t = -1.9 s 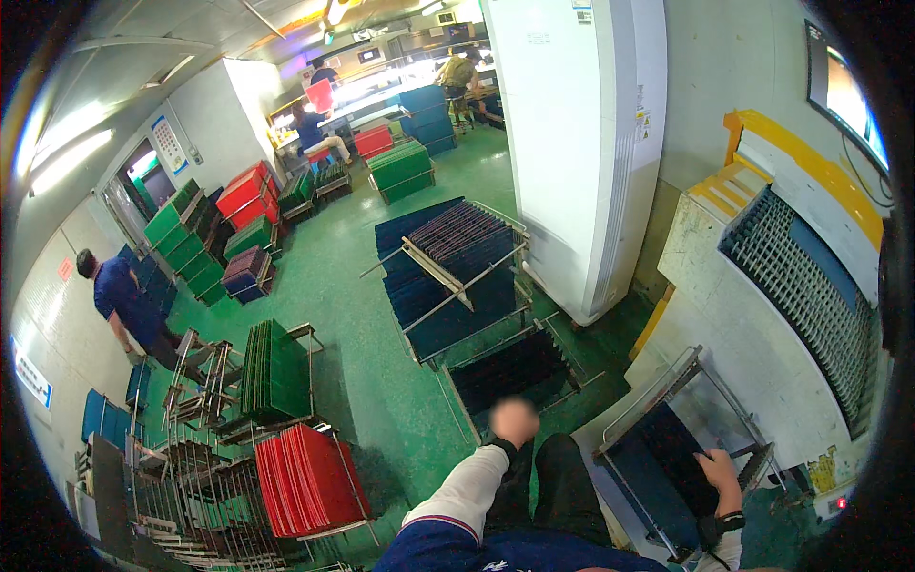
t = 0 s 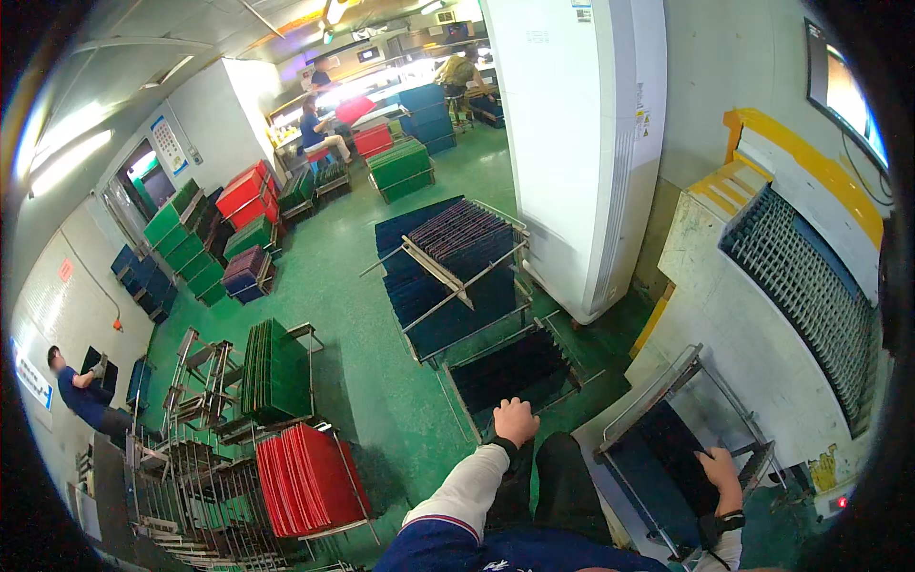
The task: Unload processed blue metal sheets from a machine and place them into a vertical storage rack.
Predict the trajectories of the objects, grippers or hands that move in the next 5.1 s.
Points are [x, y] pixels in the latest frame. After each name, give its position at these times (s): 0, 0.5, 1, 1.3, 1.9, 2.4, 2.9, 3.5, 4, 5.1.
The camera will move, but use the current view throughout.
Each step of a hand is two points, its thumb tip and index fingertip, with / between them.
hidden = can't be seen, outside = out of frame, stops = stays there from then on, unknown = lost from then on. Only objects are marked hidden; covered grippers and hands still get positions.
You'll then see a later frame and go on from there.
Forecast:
blue metal sheet: hidden hidden hidden hidden [676, 454] [697, 448] [788, 343] [831, 303] [828, 269] [828, 269]
right hand: [696, 455]/[702, 459] [696, 455]/[703, 457] [697, 455]/[704, 458] [697, 454]/[706, 459] [703, 453]/[714, 454] [758, 436]/[769, 438] [833, 387]/[829, 383] [829, 349]/[828, 351] [815, 318]/[814, 317] [696, 461]/[695, 462]

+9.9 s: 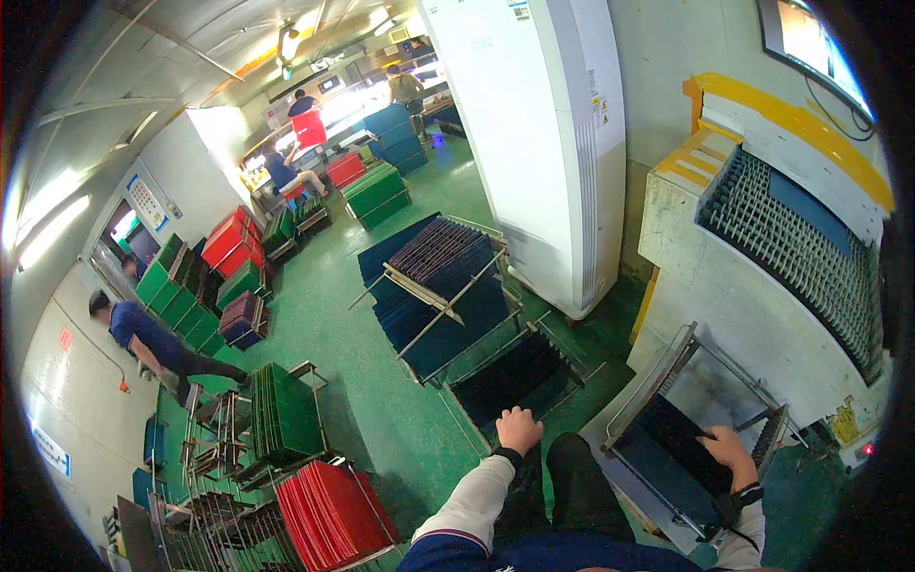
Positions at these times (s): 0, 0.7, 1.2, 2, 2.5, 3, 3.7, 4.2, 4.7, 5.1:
blue metal sheet: hidden hidden hidden hidden hidden [686, 448] [796, 290] [818, 275] [821, 233] [821, 233]
right hand: [699, 441]/[702, 437] [699, 441]/[702, 438] [699, 441]/[703, 437] [699, 441]/[703, 436] [699, 440]/[704, 437] [722, 433]/[733, 430] [838, 342]/[834, 339] [821, 315]/[820, 315] [822, 281]/[816, 283] [814, 272]/[807, 270]

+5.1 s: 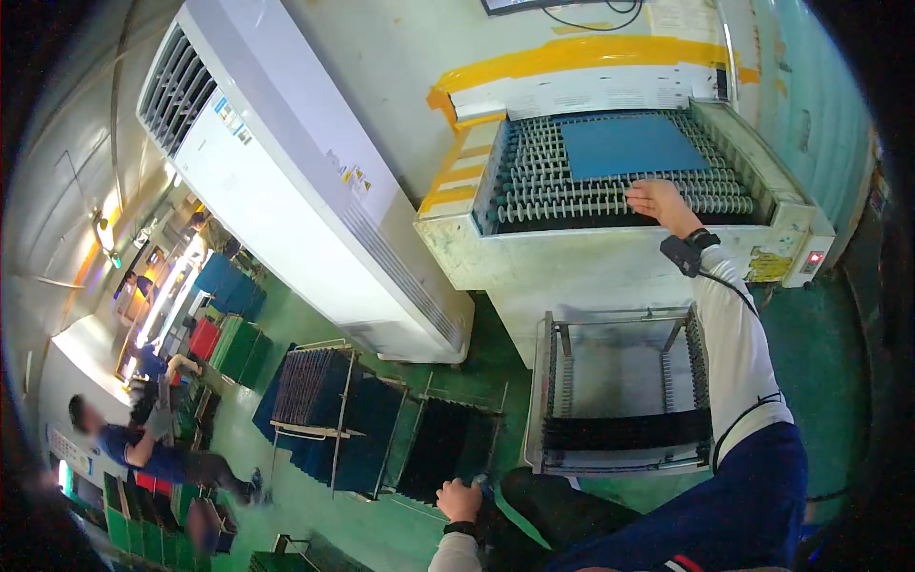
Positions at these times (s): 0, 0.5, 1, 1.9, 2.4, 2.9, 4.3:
right hand: [642, 179]/[634, 182] [627, 239]/[620, 245] [630, 396]/[633, 395] [628, 400]/[637, 396] [629, 406]/[634, 399] stops

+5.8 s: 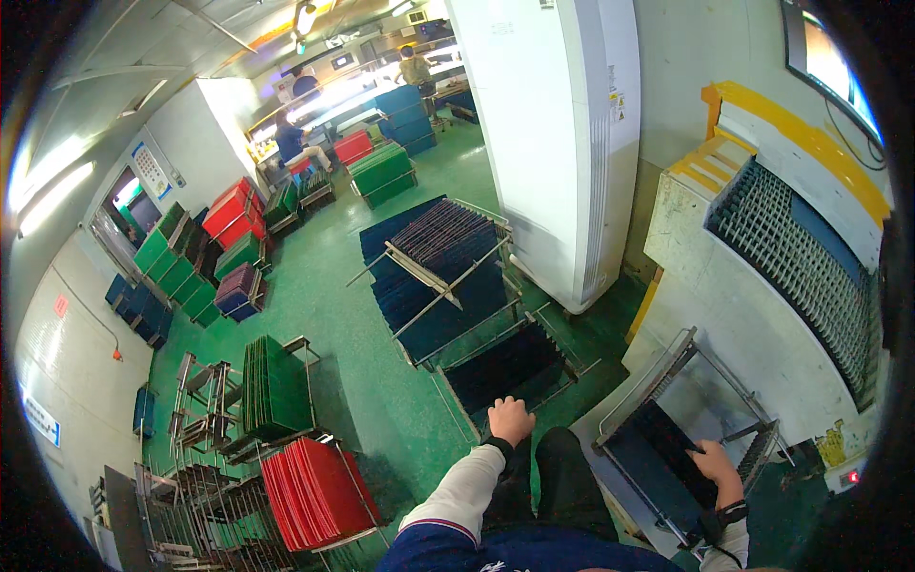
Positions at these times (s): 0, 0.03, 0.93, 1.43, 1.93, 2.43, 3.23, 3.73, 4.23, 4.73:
blue metal sheet: hidden hidden hidden hidden hidden hidden [680, 456] [792, 354] [819, 300] [830, 264]
right hand: [687, 454]/[689, 451] [687, 454]/[689, 451] [687, 455]/[690, 450] [688, 455]/[690, 450] [687, 455]/[690, 450] [686, 454]/[689, 448] [693, 453]/[701, 450] [834, 383]/[828, 378] [832, 333]/[827, 329] [820, 295]/[815, 291]

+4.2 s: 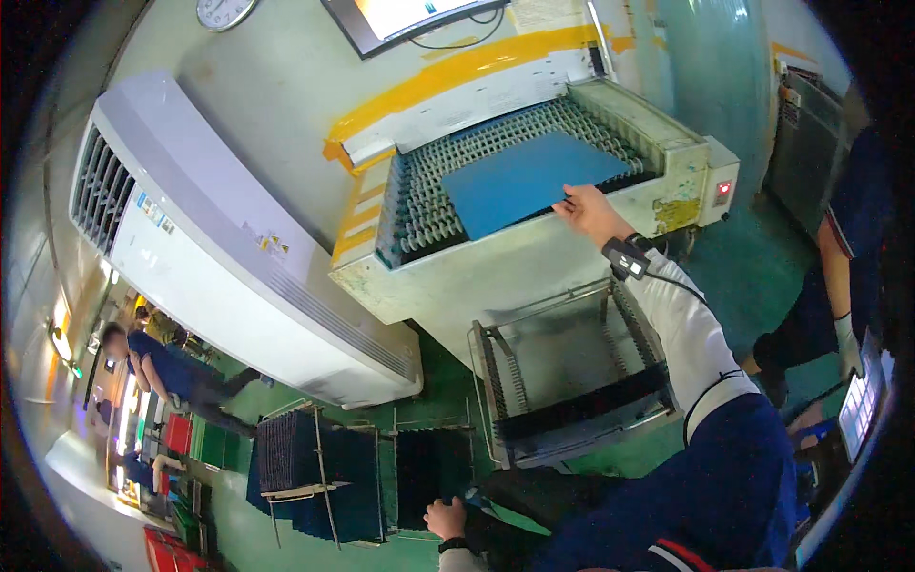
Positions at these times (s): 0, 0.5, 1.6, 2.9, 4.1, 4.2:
blue metal sheet: [529, 182] [508, 151] stops
right hand: [565, 183]/[559, 186] [523, 181]/[519, 182] [570, 390]/[580, 382] [585, 385]/[595, 376] [568, 397]/[585, 381] [569, 397]/[586, 381]

